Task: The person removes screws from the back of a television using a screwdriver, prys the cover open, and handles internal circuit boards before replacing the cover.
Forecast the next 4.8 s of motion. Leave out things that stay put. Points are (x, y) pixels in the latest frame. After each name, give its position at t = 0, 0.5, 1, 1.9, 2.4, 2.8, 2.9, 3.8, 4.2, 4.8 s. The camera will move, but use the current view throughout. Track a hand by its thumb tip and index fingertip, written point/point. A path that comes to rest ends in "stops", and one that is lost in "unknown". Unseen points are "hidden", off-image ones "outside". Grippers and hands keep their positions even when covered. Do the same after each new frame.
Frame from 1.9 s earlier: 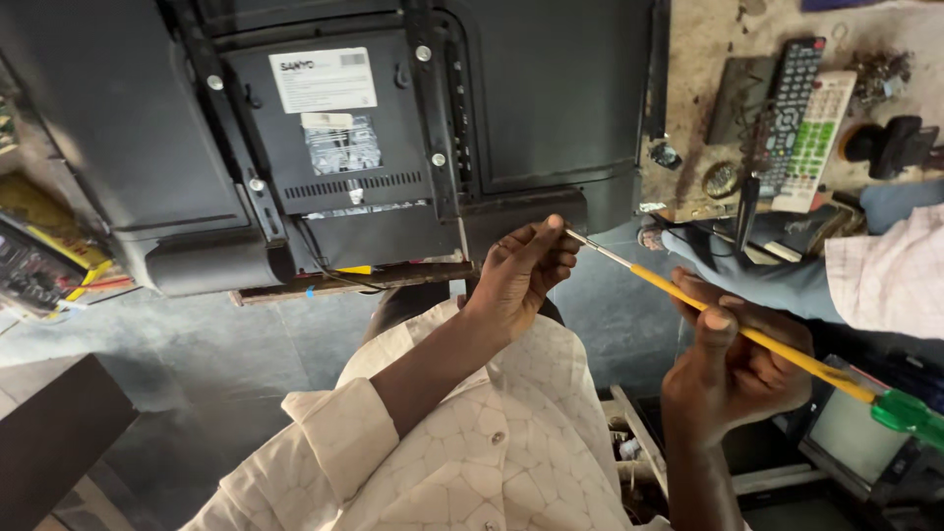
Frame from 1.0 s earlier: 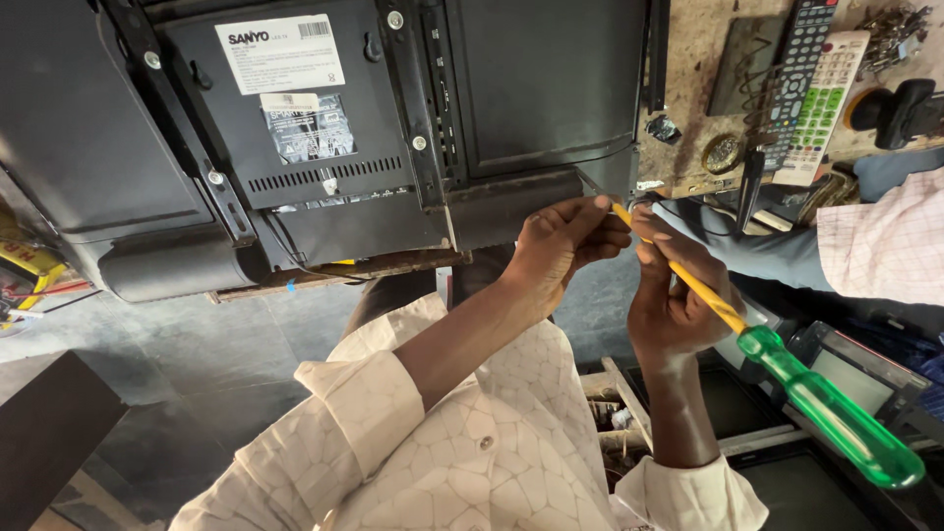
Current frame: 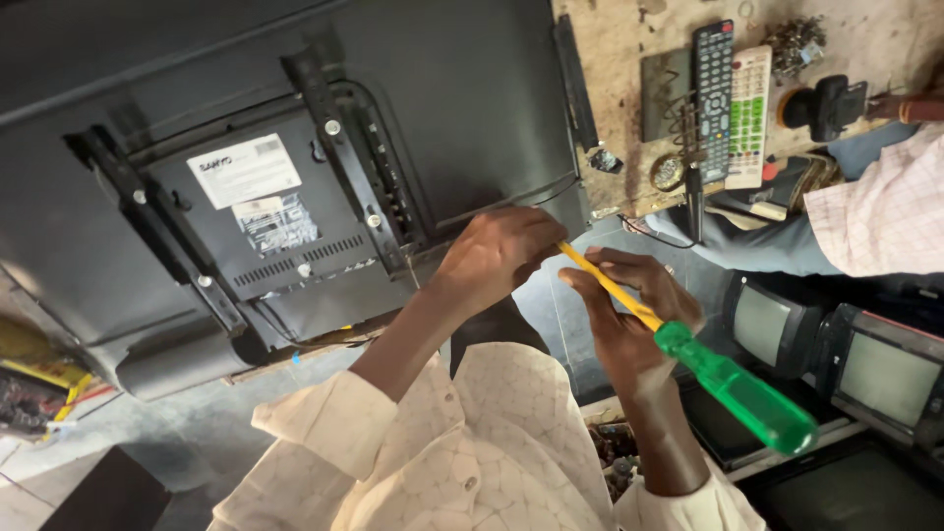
screwdriver with green handle and yellow shaft: (653, 322) (648, 322) (645, 329) (667, 327) (668, 313) (658, 321) (655, 328) (802, 478) (817, 453) (795, 395)
left hand: (538, 259)/(561, 233) (617, 122)/(627, 117) (634, 91)/(636, 90) (624, 26)/(631, 17) (629, 39)/(642, 28) unknown
right hand: (572, 270)/(604, 253) (574, 272)/(596, 249) (573, 270)/(595, 254) (574, 266)/(612, 237) (576, 260)/(600, 229) (582, 258)/(595, 246) (582, 261)/(595, 254) (752, 436)/(762, 431) (747, 396)/(758, 392) (721, 340)/(736, 337)

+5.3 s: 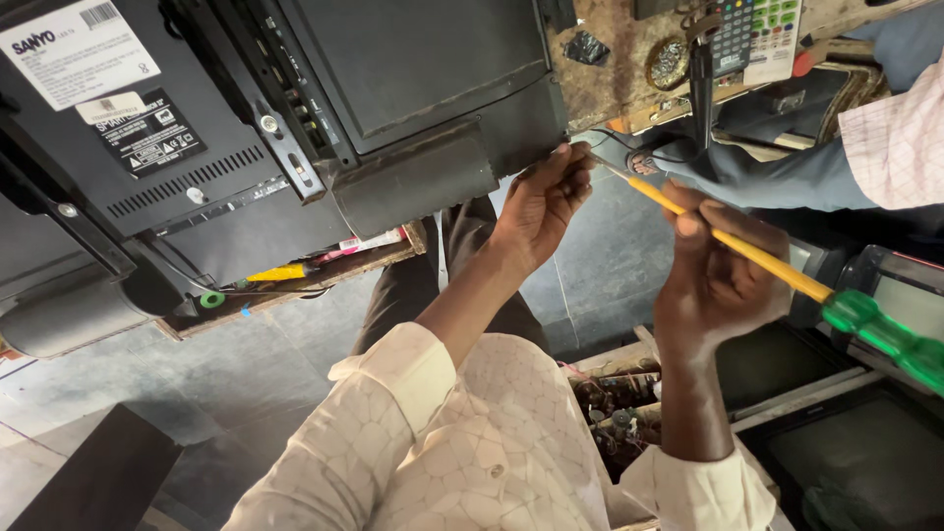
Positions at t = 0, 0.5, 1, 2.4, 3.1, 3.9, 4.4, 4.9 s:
screwdriver with green handle and yellow shaft: (797, 280) (772, 237) (758, 248) (762, 194) (750, 177) (746, 165) (725, 178) (690, 169)
left hand: (561, 150)/(580, 151) (563, 150)/(577, 142) (566, 149)/(577, 142) (612, 184)/(603, 138) (616, 165)/(614, 144) (429, 306)/(442, 292) (409, 309)/(426, 299) (394, 304)/(399, 293)
right hand: (691, 212)/(716, 207) (670, 179)/(695, 174) (657, 183)/(680, 176) (636, 148)/(671, 162) (639, 167)/(687, 146) (645, 153)/(696, 134) (626, 173)/(651, 156) (625, 170)/(671, 155)

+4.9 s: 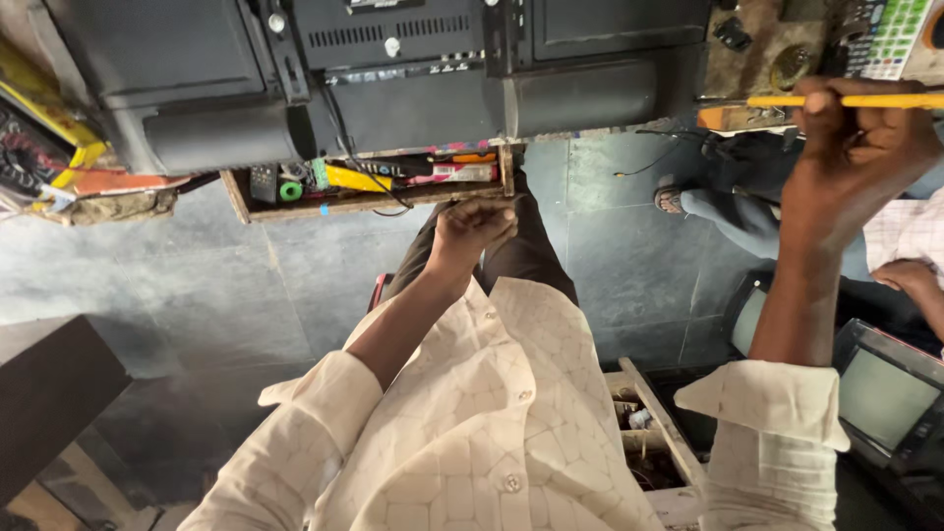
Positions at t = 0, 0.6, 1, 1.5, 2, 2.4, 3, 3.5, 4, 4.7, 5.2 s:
screwdriver with green handle and yellow shaft: (878, 100) (714, 306) (667, 304) (565, 301) (556, 276) (548, 198) (551, 158) (555, 175) (540, 173) (539, 161) (549, 165)
left hand: (506, 217)/(509, 209) (488, 170)/(500, 176) (494, 170)/(505, 182) (494, 157)/(504, 148) (489, 162)/(498, 146) (493, 164)/(505, 139) (539, 174)/(508, 123) (563, 151)/(502, 117) (591, 139)/(501, 116) (598, 134)/(495, 120) (559, 148)/(493, 127)
right hand: (819, 93)/(853, 93) (630, 257)/(646, 249) (593, 255)/(612, 249) (522, 240)/(531, 241) (510, 220)/(514, 220) (496, 183)/(490, 175) (493, 184)/(505, 174) (507, 195)/(510, 191) (475, 200)/(477, 185) (496, 199)/(489, 188) (486, 202)/(484, 189)

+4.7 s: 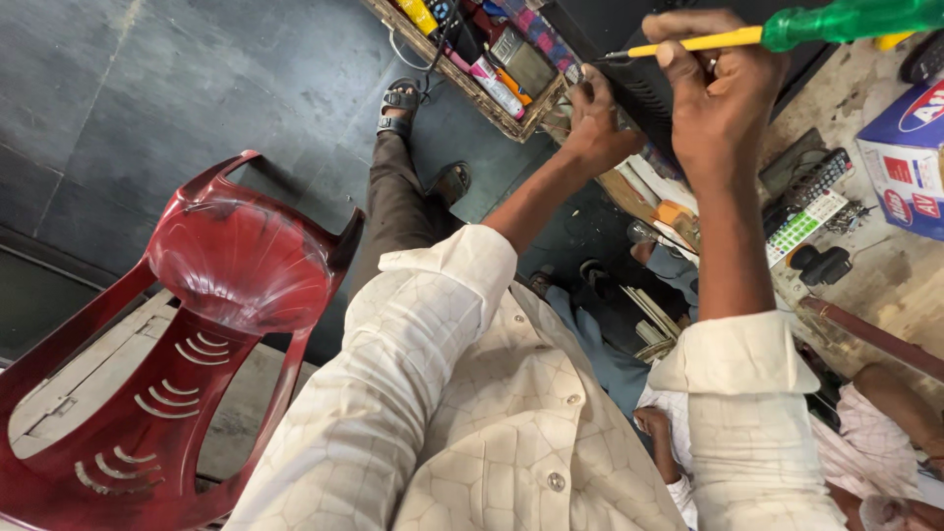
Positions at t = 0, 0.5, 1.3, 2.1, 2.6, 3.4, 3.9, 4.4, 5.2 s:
screwdriver with green handle and yellow shaft: (752, 35) (769, 39) (769, 34) (783, 14) (811, 1) (923, 139) outside outside outside
left hand: (646, 138)/(581, 61) (618, 121)/(584, 60) (604, 54)/(604, 37) (603, 115)/(611, 62) (605, 107)/(612, 70) (590, 90)/(603, 96) (737, 113)/(733, 124) (798, 113)/(791, 124) (837, 66)/(831, 75)
right hand: (663, 51)/(665, 38) (660, 42)/(666, 31) (769, 99)/(878, 5) (803, 21)/outside (816, 13)/outside (940, 117)/(924, 91) outside outside outside

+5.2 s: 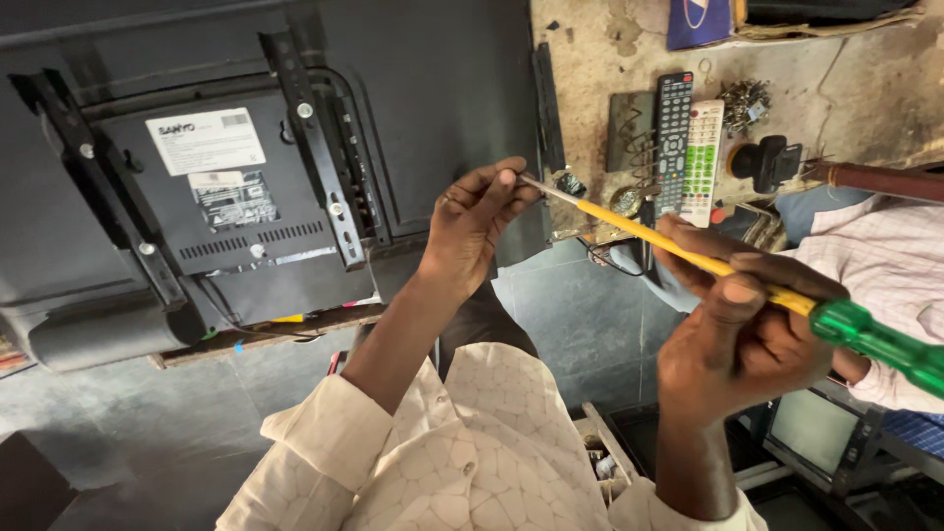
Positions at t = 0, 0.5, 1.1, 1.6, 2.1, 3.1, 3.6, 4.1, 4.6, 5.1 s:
screwdriver with green handle and yellow shaft: (779, 296) (639, 331) (548, 403) (528, 388) (455, 367) (462, 327) (452, 306) (458, 308) (464, 290) (380, 320)
left hand: (504, 177)/(519, 165) (419, 253)/(436, 262) (379, 278)/(400, 273) (364, 274)/(405, 268) (389, 275)/(408, 273) (384, 263)/(402, 269) (375, 255)/(395, 265) (374, 250)/(397, 262) (384, 257)/(409, 260) (298, 359)/(317, 350)
right hand: (750, 269)/(753, 260) (667, 352)/(667, 327) (522, 394)/(543, 356) (504, 380)/(531, 349) (424, 343)/(430, 321) (376, 334)/(375, 311) (358, 304)/(353, 290) (359, 295)/(354, 285) (363, 289)/(366, 283) (331, 301)/(341, 300)

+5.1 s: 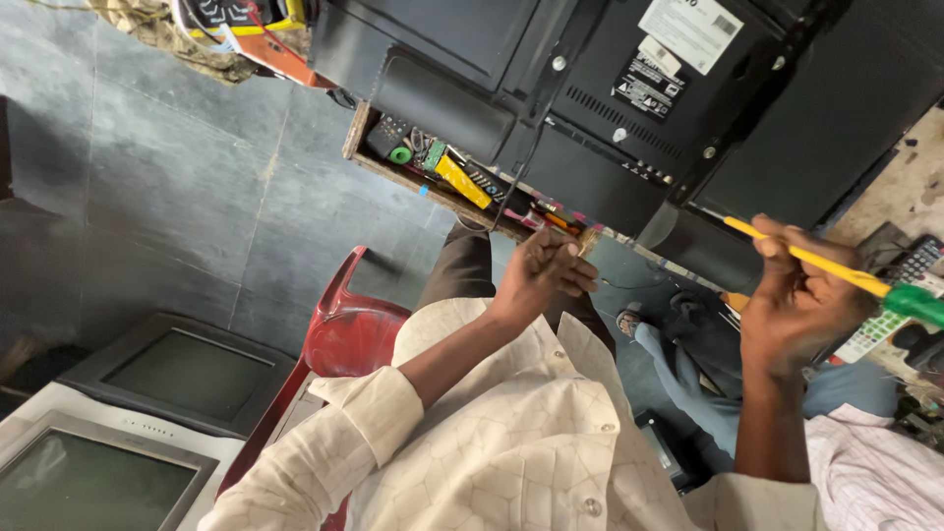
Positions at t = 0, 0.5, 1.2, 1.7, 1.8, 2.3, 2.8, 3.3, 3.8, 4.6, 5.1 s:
screwdriver with green handle and yellow shaft: (855, 277) (838, 276) (725, 368) (617, 345) (607, 344) (582, 331) (560, 276) (527, 225) (530, 212) (522, 223) (529, 207)
left hand: (569, 247)/(577, 250) (509, 231)/(524, 225) (474, 205)/(486, 210) (467, 200)/(480, 216) (465, 200)/(479, 213) (470, 189)/(484, 200) (477, 188)/(495, 175) (497, 205)/(504, 166) (496, 199)/(507, 166) (481, 211)/(463, 175) (486, 197)/(489, 187)
right hand: (776, 231)/(787, 236) (766, 234)/(778, 238) (629, 305)/(647, 294) (530, 284)/(544, 276) (524, 283)/(538, 275) (506, 272)/(516, 263) (492, 230)/(493, 221) (467, 204)/(469, 197) (465, 200)/(471, 192) (455, 204)/(475, 201) (449, 232)/(471, 191)

